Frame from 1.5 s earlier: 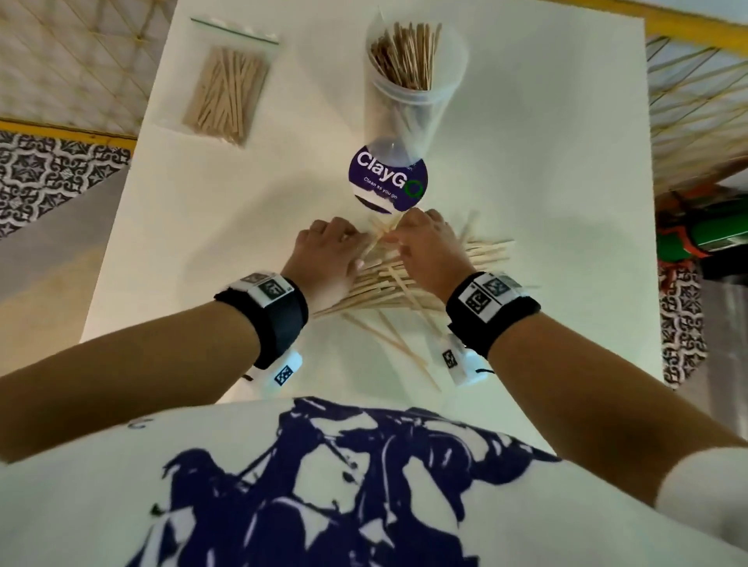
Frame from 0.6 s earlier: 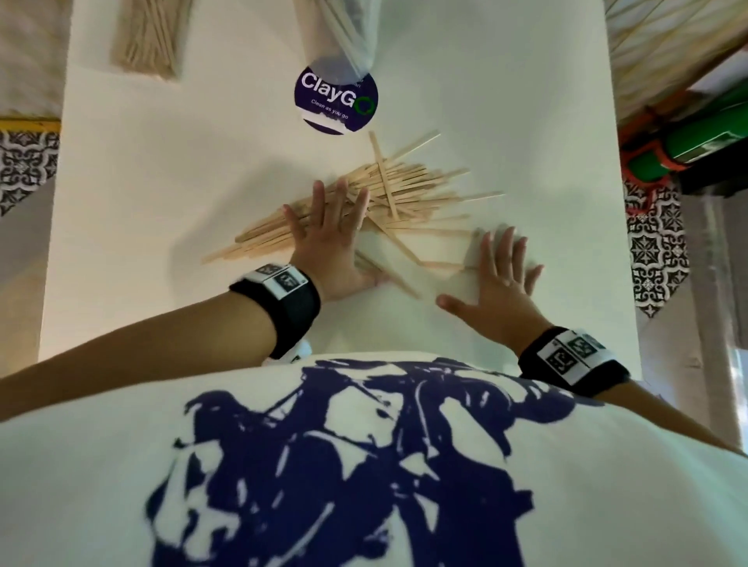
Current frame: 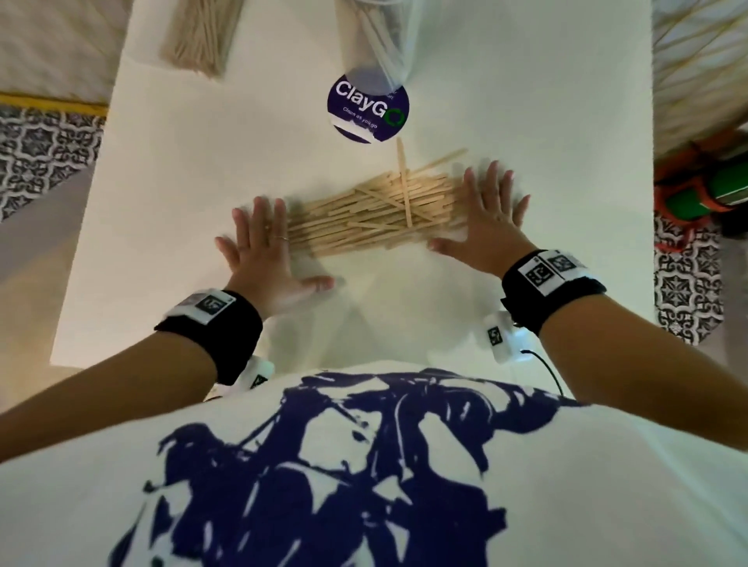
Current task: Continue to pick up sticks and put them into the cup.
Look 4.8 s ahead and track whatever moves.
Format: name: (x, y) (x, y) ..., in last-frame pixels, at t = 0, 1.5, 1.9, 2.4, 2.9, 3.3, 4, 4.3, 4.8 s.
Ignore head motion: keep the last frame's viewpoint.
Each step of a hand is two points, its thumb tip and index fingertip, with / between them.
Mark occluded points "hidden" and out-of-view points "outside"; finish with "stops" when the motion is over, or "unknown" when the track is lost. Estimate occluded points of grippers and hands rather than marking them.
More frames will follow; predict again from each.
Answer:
large bunch of wooden sticks: (372, 215) (353, 189) (394, 150) (376, 153) (358, 148) (388, 45) (365, 55) outside hidden
left hand: (335, 279)/(277, 199) (279, 199)/(278, 179) (330, 200)/(329, 211) (382, 206)/(377, 193) (375, 123)/(368, 141) (308, 66)/(359, 95) (363, 110)/(386, 101) (308, 90)/(331, 120) (272, 171)/(242, 138)
right hand: (424, 243)/(470, 172) (444, 174)/(421, 163) (414, 189)/(408, 183) (360, 163)/(360, 179) (348, 186)/(356, 189) (347, 72)/(359, 89) (310, 23)/(327, 8) outside outside

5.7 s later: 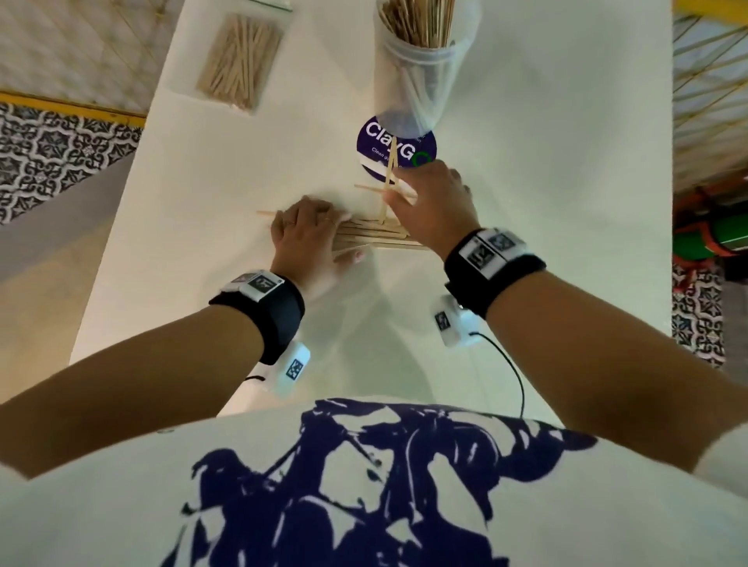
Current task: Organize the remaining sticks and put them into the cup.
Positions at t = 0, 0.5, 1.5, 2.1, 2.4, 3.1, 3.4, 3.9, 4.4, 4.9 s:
bunch of wooden sticks: (372, 235) (376, 261) (402, 246) (394, 233) (400, 239) (382, 243) (386, 245) (387, 243) (461, 230) (481, 224)
left hand: (363, 251)/(346, 212) (338, 259)/(305, 200) (390, 270)/(355, 194) (374, 247)/(353, 193) (396, 262)/(372, 202) (380, 247)/(367, 221) (369, 240)/(368, 224) (366, 229)/(365, 219) (335, 269)/(334, 257) (327, 257)/(333, 231)
right hand: (390, 190)/(396, 170) (433, 238)/(411, 228) (415, 265)/(458, 214) (424, 234)/(456, 190) (406, 262)/(434, 214) (406, 259)/(408, 246) (395, 245)/(399, 231) (400, 243)/(399, 228) (446, 223)/(461, 230) (451, 206)/(455, 216)

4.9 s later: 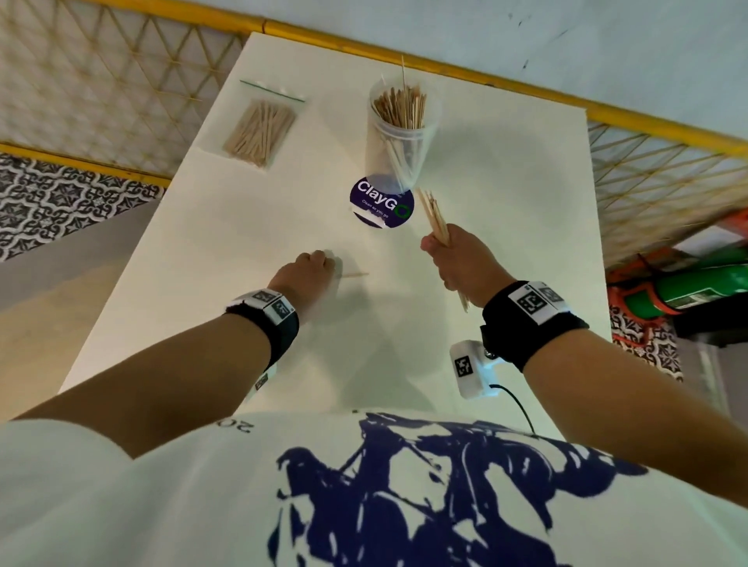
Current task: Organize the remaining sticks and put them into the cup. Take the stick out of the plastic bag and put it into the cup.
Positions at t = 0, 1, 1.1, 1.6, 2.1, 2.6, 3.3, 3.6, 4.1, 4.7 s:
bunch of wooden sticks: (445, 243) (413, 204) (397, 175) (373, 139) (450, 23) hidden hidden hidden hidden hidden
single wooden stick: (345, 275) (380, 202) hidden hidden hidden hidden hidden hidden hidden hidden
clear plastic zip bag: (258, 126) (258, 126) (258, 126) (258, 126) (258, 126) (261, 130) (293, 204) (292, 216) (292, 219) (342, 200)
handful of wooden stirrers: (258, 132) (258, 132) (258, 132) (258, 132) (258, 132) (262, 136) (287, 215) (280, 218) (275, 223) (340, 211)
left hand: (321, 282)/(328, 262) (355, 221)/(363, 222) (373, 205)/(381, 205) (344, 178)/(364, 170) (277, 156)/(283, 159) (285, 182)/(268, 161) (292, 236)/(303, 214) (320, 269)/(318, 246) (324, 252)/(326, 257) (300, 151)/(299, 153)
right hand: (425, 238)/(428, 249) (392, 189)/(384, 188) (374, 162)/(369, 163) (337, 102)/(349, 106) outside/(440, 5) (389, 58)/(398, 42) (366, 93)/(384, 71) (364, 106)/(382, 103) (370, 218)/(381, 239) (385, 208)/(393, 227)

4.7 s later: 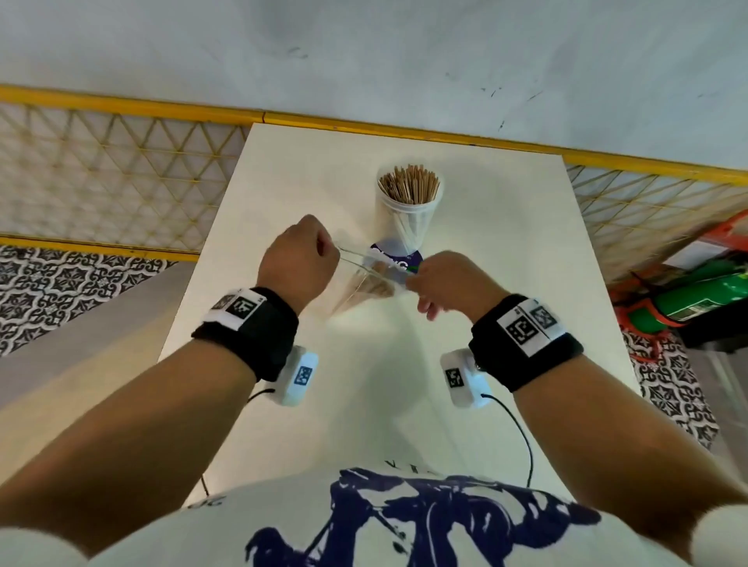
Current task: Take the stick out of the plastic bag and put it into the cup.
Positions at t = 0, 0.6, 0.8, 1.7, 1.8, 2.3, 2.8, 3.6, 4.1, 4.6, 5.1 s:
clear plastic zip bag: (365, 278) (353, 194) (335, 179) (343, 207) (342, 208) (344, 219) (340, 233) (343, 250) (280, 247) (289, 240) (301, 232)
handful of wooden stirrers: (362, 288) (323, 218) (306, 199) (325, 228) (327, 231) (335, 235) (350, 240) (381, 257) (458, 102) hidden hidden
small bunch of wooden stirrers: hidden hidden hidden hidden hidden hidden hidden (329, 258) (267, 265) (278, 257) (288, 252)
left hand: (325, 243)/(324, 244) (283, 219)/(329, 221) (305, 204)/(324, 203) (325, 221)/(324, 200) (326, 225)/(322, 206) (342, 234)/(340, 230) (352, 256)/(344, 257) (350, 258)/(339, 247) (277, 255)/(272, 254) (288, 249)/(280, 248) (298, 242)/(288, 237)
right hand: (407, 282)/(418, 300) (411, 197)/(412, 207) (419, 200)/(433, 187) (389, 250)/(368, 215) (378, 257)/(363, 212) (365, 244)/(355, 229) (385, 253)/(372, 252) (397, 282)/(392, 282) (429, 130)/(430, 121) (442, 131)/(432, 132) (433, 202)/(430, 205)

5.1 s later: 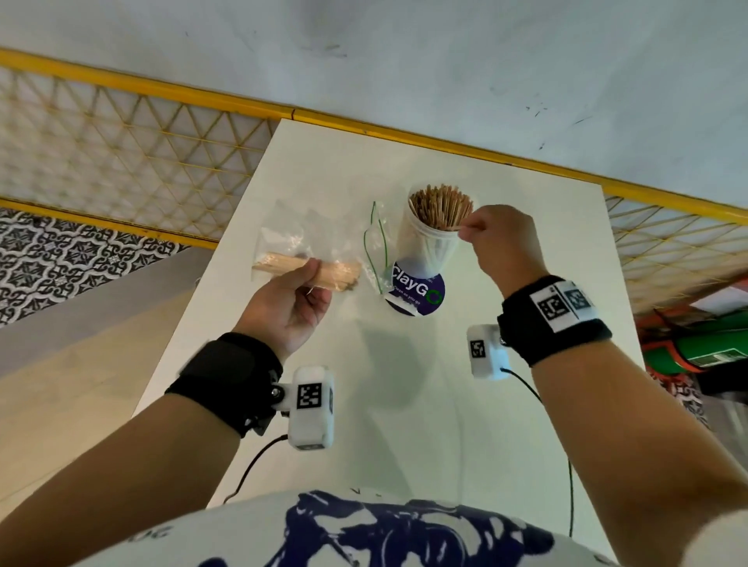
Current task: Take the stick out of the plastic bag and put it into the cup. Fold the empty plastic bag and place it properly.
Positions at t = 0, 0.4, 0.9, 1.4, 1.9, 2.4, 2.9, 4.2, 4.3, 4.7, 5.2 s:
clear plastic zip bag: (323, 250) (304, 266) (335, 249) (348, 256) (367, 258) (317, 258) (343, 247) (350, 388) (355, 384) (353, 378) (358, 377)
small bunch of wooden stirrers: (307, 271) (289, 289) (315, 264) (328, 260) (377, 272) (452, 208) hidden hidden hidden hidden hidden
left hand: (318, 261)/(309, 255) (298, 278)/(290, 271) (347, 275)/(340, 249) (363, 282)/(342, 265) (298, 236)/(313, 247) (252, 241)/(268, 249) (277, 228)/(295, 238) (348, 431)/(343, 371) (355, 430)/(343, 370) (337, 356)/(352, 316) (364, 372)/(360, 315)
right hand: (468, 232)/(464, 234) (446, 192)/(450, 197) (370, 300)/(359, 259) (387, 293)/(373, 261) (428, 264)/(420, 251) (463, 186)/(465, 195) (430, 199)/(434, 225) (353, 384)/(370, 353) (347, 413)/(367, 358) (361, 394)/(382, 344) (364, 385)/(368, 320)

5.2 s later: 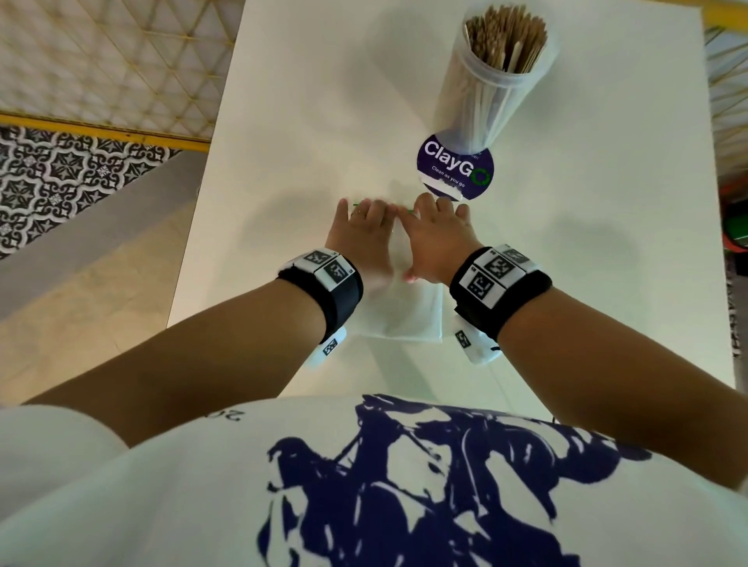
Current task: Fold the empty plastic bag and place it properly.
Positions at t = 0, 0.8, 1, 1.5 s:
clear plastic zip bag: (397, 272) (393, 270) (349, 230) (293, 116)
left hand: (405, 266)/(395, 203) (362, 267)/(358, 214) (350, 302)/(336, 253) (291, 195)/(282, 144)
right hand: (404, 280)/(404, 209) (420, 327)/(439, 217) (378, 281)/(398, 175) (313, 220)/(323, 166)

